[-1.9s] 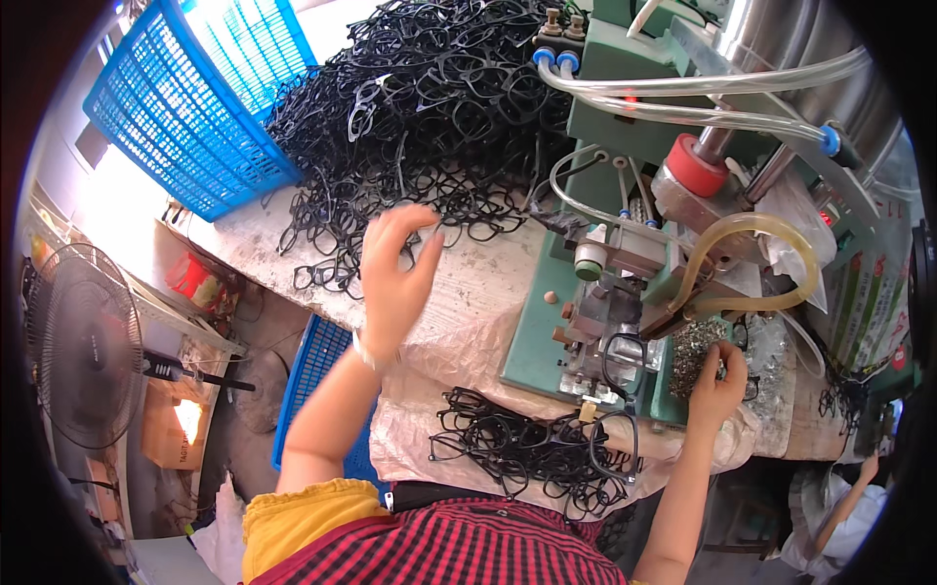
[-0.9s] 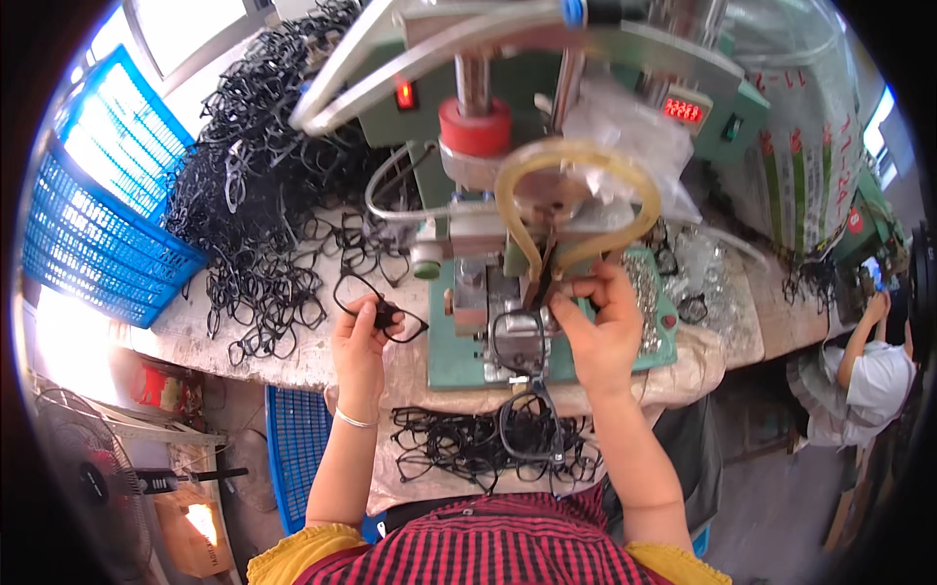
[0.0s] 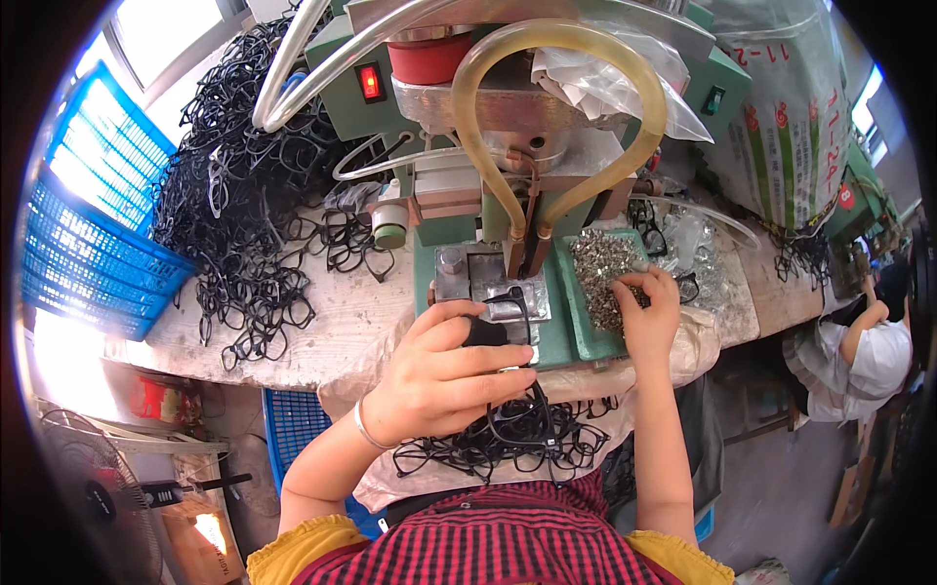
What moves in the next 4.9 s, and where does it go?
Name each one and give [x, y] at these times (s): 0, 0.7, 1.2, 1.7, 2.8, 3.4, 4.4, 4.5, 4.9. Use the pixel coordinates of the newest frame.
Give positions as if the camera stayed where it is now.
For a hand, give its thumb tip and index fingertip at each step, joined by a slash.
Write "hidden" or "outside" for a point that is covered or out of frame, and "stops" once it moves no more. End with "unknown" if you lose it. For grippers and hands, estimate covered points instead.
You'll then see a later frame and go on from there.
black eyeglass frame: [512, 366] [500, 383] [500, 383] [500, 383] [500, 383] hidden hidden hidden hidden
black eyeglass frame: hidden hidden hidden [346, 245] [362, 232] [501, 356] [507, 369] stops
left hand: [511, 387]/[530, 373] [533, 423]/[549, 374] [346, 254]/[350, 254] [341, 248]/[341, 246] [374, 259]/[368, 223] [497, 389]/[524, 375] [254, 343]/[250, 328] [289, 318]/[286, 306] [314, 247]/[315, 247]
right hand: [625, 289]/[628, 277] [548, 439]/[538, 432] [616, 343]/[611, 335] [630, 309]/[630, 300] [524, 285]/[554, 243] [628, 285]/[634, 277] [634, 296]/[634, 288] [648, 313]/[648, 304] [604, 328]/[608, 315]

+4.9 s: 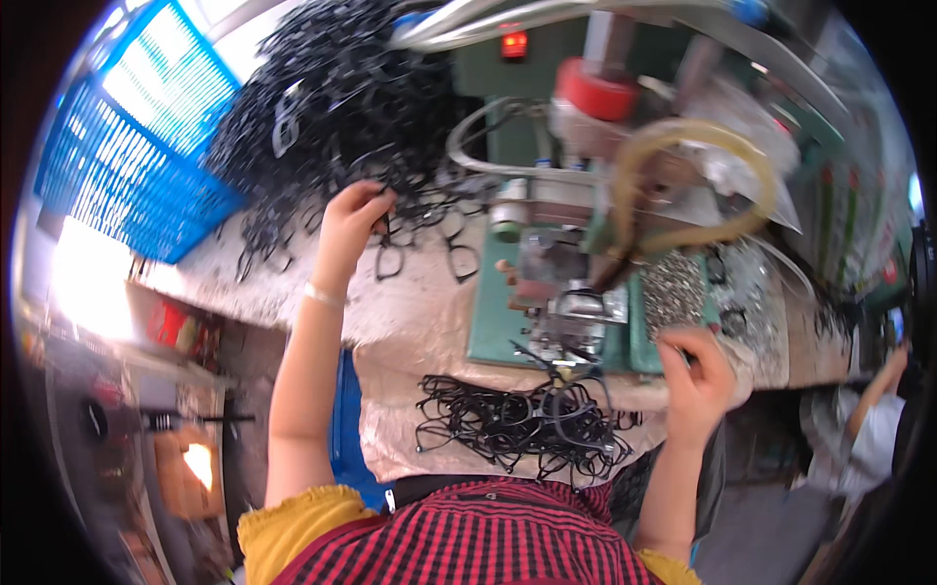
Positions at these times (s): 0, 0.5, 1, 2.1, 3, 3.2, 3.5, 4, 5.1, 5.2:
black eyeglass frame: [388, 208] [410, 273] [599, 378] [599, 378] [599, 378] [599, 378] hidden hidden hidden hidden
black eyeglass frame: hidden hidden hidden [360, 217] [429, 256] [455, 237] [578, 361] stops
left hand: [384, 202]/[384, 202] [380, 228]/[431, 247] [599, 352]/[602, 381] [378, 217]/[359, 226] [410, 257]/[421, 247] [454, 244]/[472, 228] [560, 365]/[576, 360] [569, 407]/[583, 359] [418, 225]/[421, 224] [418, 232]/[422, 228]
right hand: [664, 344]/[671, 332] [606, 288]/[637, 249] [680, 318]/[686, 307] [679, 324]/[684, 314] [614, 291]/[644, 259] [608, 289]/[641, 249] [659, 314]/[671, 293] [689, 308]/[689, 299] [640, 293]/[645, 279] [632, 290]/[642, 274]

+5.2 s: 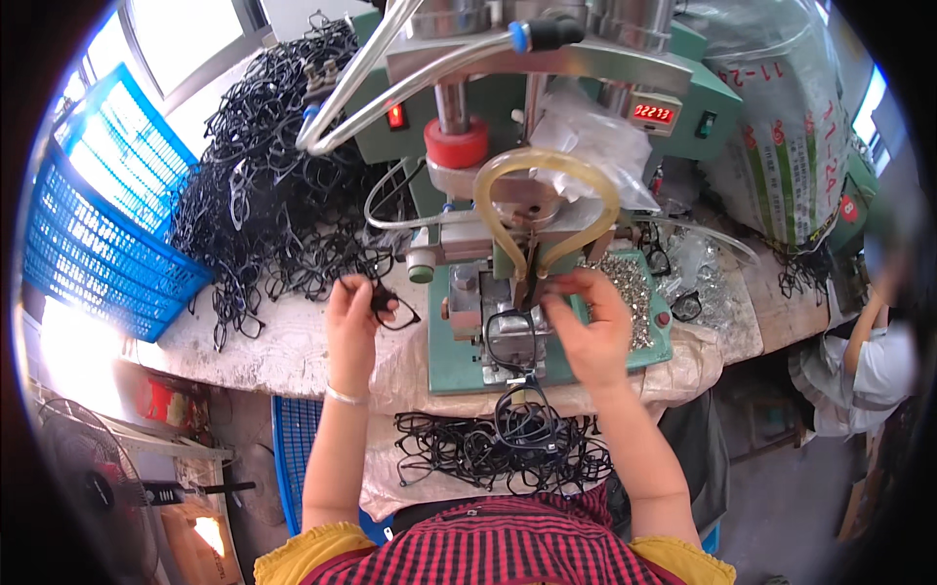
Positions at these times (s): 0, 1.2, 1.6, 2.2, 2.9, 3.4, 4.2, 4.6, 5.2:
black eyeglass frame: [379, 301] [522, 375] [533, 383] [533, 383] hidden hidden hidden hidden hidden
black eyeglass frame: hidden hidden hidden hidden hidden hidden [347, 340] [373, 250] [516, 382]
left hand: [361, 290]/[365, 286] [515, 399]/[531, 392] [418, 472]/[419, 401] [488, 362]/[495, 337] [367, 330]/[378, 323] [330, 299]/[332, 284] [340, 326]/[344, 315] [395, 280]/[393, 256] [510, 399]/[528, 390]
right hand: [556, 303]/[561, 287] [634, 312]/[639, 309] [617, 316]/[619, 309] [612, 326]/[616, 318] [606, 324]/[610, 317] [601, 325]/[603, 316] [527, 306]/[547, 270] [529, 308]/[548, 264] [623, 314]/[629, 311]

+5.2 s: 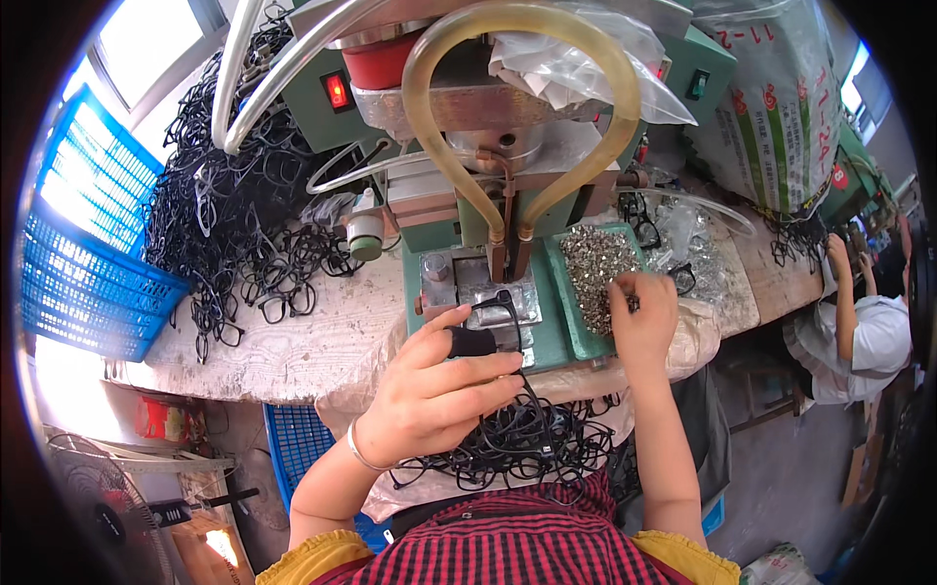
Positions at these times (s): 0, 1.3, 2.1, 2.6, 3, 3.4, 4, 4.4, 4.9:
black eyeglass frame: [507, 369] [547, 370] hidden hidden hidden hidden hidden hidden hidden
black eyeglass frame: hidden [308, 314] [332, 300] [506, 365] [505, 372] [500, 379] [500, 379] [500, 379] hidden
black eyeglass frame: hidden hidden hidden [320, 298] [320, 298] [320, 298] [318, 301] [320, 293] [350, 268]
left hand: [500, 394]/[517, 385] [323, 319]/[320, 315] [317, 310]/[328, 291] [506, 400]/[519, 387] [504, 395]/[525, 381] outside [325, 282]/[312, 281] [324, 297]/[324, 304] [367, 290]/[364, 275]
right hand: [617, 292]/[623, 288] [645, 321]/[645, 310] [512, 295]/[534, 244] [618, 297]/[623, 287] [590, 271]/[593, 263] [607, 274]/[609, 267] [626, 313]/[630, 305] [541, 289]/[547, 276] [510, 296]/[533, 248]

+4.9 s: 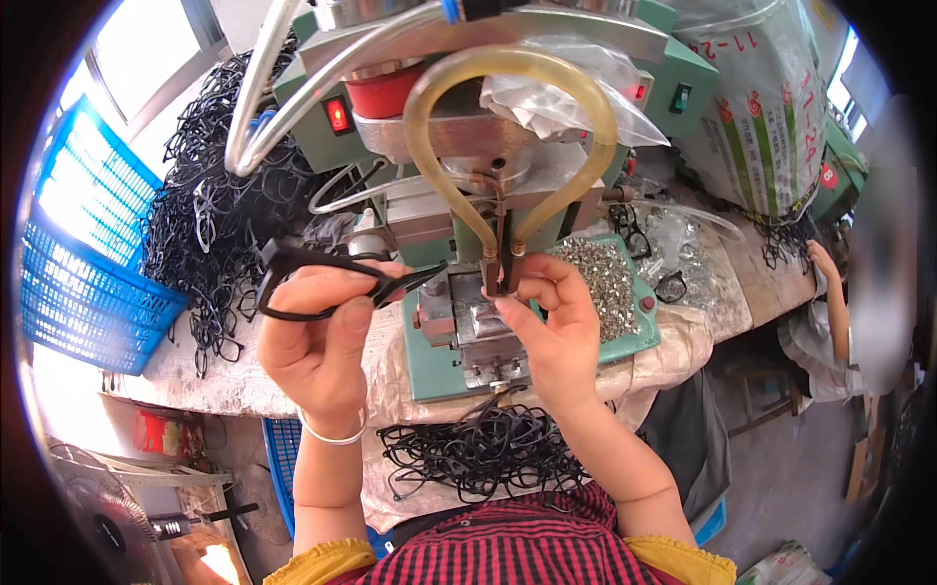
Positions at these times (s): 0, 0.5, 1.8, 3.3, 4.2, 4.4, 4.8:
black eyeglass frame: [351, 284] [501, 379] [465, 371] hidden hidden hidden hidden
black eyeglass frame: hidden hidden hidden [491, 381] [517, 378] [495, 386] hidden
left hand: [368, 304]/[366, 290] [490, 410]/[514, 398] [332, 263]/[309, 264] [489, 394]/[489, 389] [496, 399]/[515, 388] [483, 405]/[509, 394] [417, 438]/[424, 402]
right hand: [503, 308]/[524, 261] [610, 318]/[617, 312] [615, 326]/[618, 318] [563, 319]/[574, 285] [616, 319]/[616, 312] [607, 314]/[607, 309] [644, 339]/[639, 336]

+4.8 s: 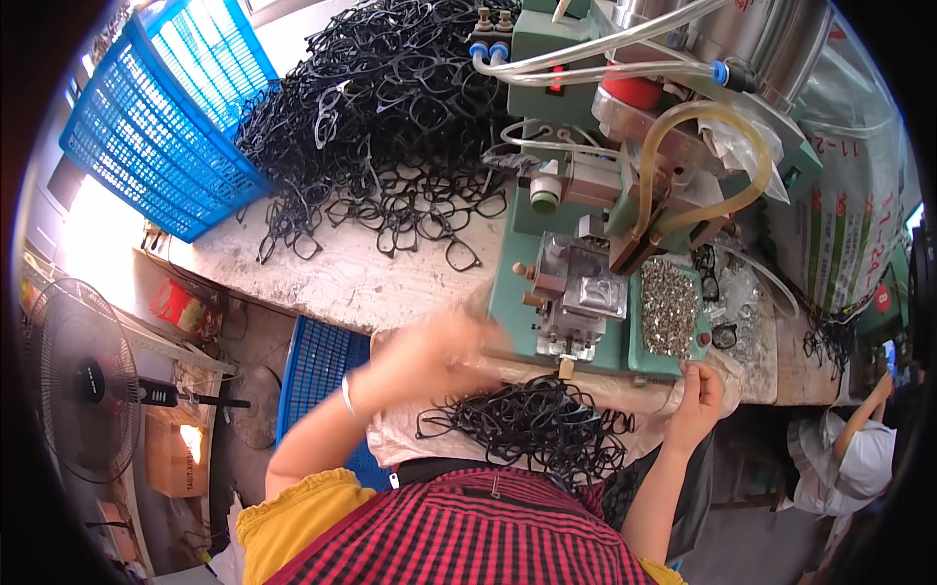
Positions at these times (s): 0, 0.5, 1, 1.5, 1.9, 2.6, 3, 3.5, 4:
black eyeglass frame: hidden [456, 203] [526, 331] [609, 343] [596, 350] [596, 350] [596, 350] [596, 350] hidden
black eyeglass frame: hidden hidden hidden hidden hidden hidden hidden [458, 231] [557, 359]
left hand: [482, 380]/[503, 349] [442, 203]/[449, 186] [521, 338]/[533, 333] [572, 363]/[602, 357] [495, 329]/[502, 301] [410, 219]/[401, 219] [391, 212]/[365, 203] [502, 243]/[520, 229] [577, 367]/[596, 360]
right hand: [693, 366]/[689, 363] [713, 361]/[710, 355] [689, 317]/[687, 314] [684, 313]/[687, 310] [686, 322]/[690, 316] [699, 376]/[704, 369] [626, 288]/[637, 274] [609, 287]/[636, 257] [673, 321]/[680, 317]

